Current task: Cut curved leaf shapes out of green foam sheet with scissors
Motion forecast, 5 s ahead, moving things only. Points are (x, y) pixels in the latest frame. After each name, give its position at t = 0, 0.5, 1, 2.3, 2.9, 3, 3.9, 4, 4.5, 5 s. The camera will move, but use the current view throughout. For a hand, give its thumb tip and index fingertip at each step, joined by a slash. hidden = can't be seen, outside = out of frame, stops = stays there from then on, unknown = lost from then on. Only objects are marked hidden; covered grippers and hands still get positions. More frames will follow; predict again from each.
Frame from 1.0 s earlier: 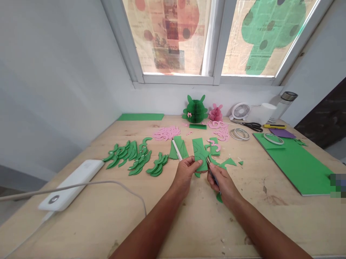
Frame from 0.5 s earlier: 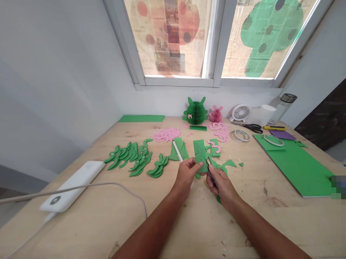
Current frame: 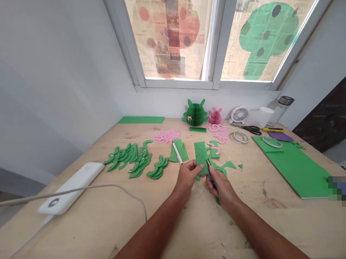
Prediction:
right hand: (210, 166)/(204, 178) (210, 165)/(206, 180) (210, 165)/(213, 184) (211, 166)/(213, 185) (210, 166)/(213, 186) (211, 165)/(213, 186) (209, 166)/(211, 185) (209, 166)/(211, 185) (209, 166)/(207, 182) (209, 166)/(208, 182)

